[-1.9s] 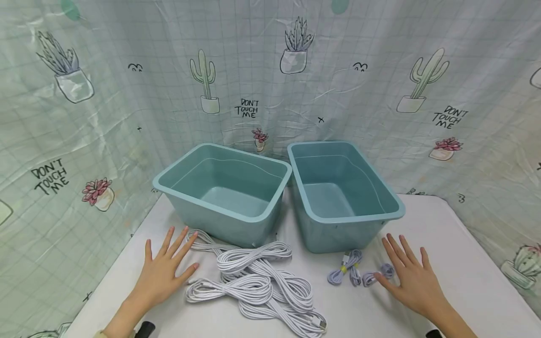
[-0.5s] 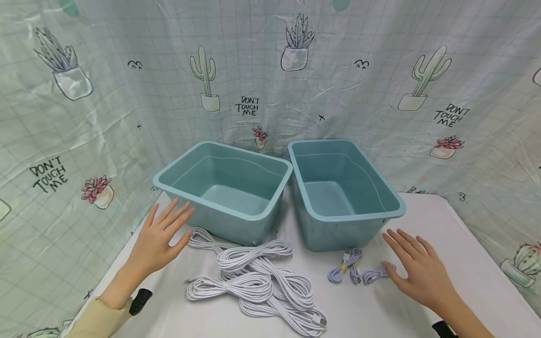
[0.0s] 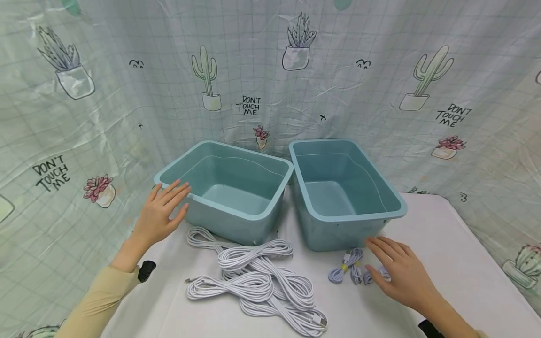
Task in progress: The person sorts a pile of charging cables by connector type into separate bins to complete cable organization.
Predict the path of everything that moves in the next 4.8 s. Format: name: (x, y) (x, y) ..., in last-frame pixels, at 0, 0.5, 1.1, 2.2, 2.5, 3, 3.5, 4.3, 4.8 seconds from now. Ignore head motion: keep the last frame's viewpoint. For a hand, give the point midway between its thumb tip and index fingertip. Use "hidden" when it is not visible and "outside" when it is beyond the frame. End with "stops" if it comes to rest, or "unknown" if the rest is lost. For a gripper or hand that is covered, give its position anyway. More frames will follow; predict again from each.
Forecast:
coiled white charging cable: (282, 279) (282, 279) (282, 279) (282, 279) (281, 279) (281, 276) (288, 270) (291, 253) (293, 251)
coiled white charging cable: (255, 253) (255, 253) (255, 253) (255, 253) (255, 253) (255, 253) (264, 256) (253, 256) (262, 266)
left hand: (186, 198) (183, 183) (188, 176) stops
right hand: (363, 255) (340, 261) (314, 267) (280, 284) (278, 287) (283, 282) (291, 275) (297, 265) (301, 260)

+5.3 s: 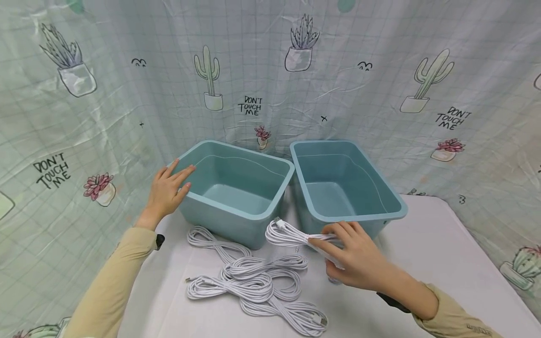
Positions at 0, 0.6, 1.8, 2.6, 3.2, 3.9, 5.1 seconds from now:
coiled white charging cable: (307, 239) (336, 213) (347, 163) (344, 152) (337, 164) (339, 198) (339, 198)
right hand: (317, 249) (347, 224) (352, 171) (348, 157) (342, 153) (345, 155) (340, 189)

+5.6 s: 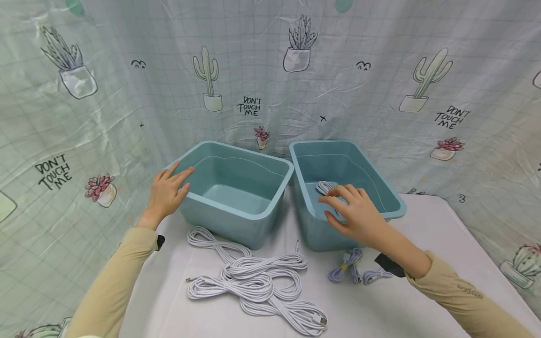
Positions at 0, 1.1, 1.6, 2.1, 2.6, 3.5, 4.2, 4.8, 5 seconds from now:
right hand: (320, 208) (287, 255) (276, 269) (262, 279) (253, 276) (259, 269) (260, 266) stops

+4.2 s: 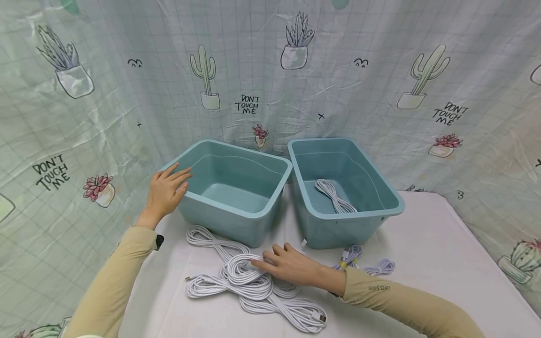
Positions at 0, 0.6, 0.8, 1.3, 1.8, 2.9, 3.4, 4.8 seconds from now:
coiled white charging cable: (261, 265) (262, 263) (263, 260) (265, 250) (271, 234) (322, 163) (333, 148) (334, 149)
right hand: (258, 264) (258, 264) (259, 262) (264, 254) (271, 239) (318, 171) (329, 154) (332, 151)

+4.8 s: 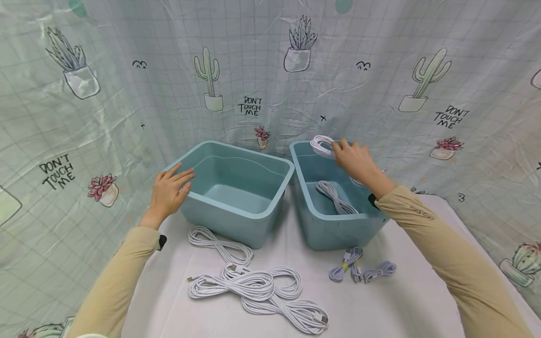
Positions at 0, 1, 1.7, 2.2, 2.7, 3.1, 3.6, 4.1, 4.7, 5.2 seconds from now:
coiled white charging cable: (336, 150) (322, 203) stops
right hand: (334, 152) (333, 153) (326, 170) (317, 191) (296, 220) (282, 245) (261, 270) (247, 287) (239, 291) (237, 291)

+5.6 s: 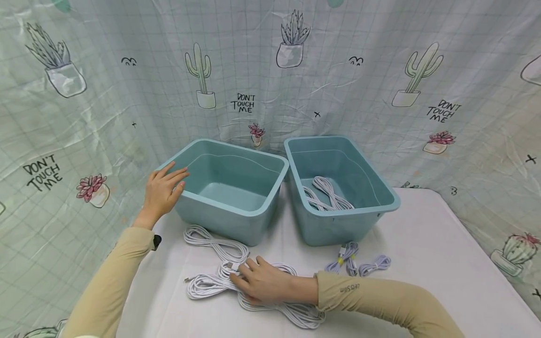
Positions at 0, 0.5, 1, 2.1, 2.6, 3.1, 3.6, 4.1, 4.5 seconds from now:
coiled white charging cable: (230, 284) (235, 282) (243, 278) (261, 268) (272, 257) (287, 242) (300, 226) (314, 195) (330, 169)
right hand: (235, 287) (238, 284) (247, 281) (266, 262) (278, 254) (296, 241) (314, 226) (328, 198) (343, 172)

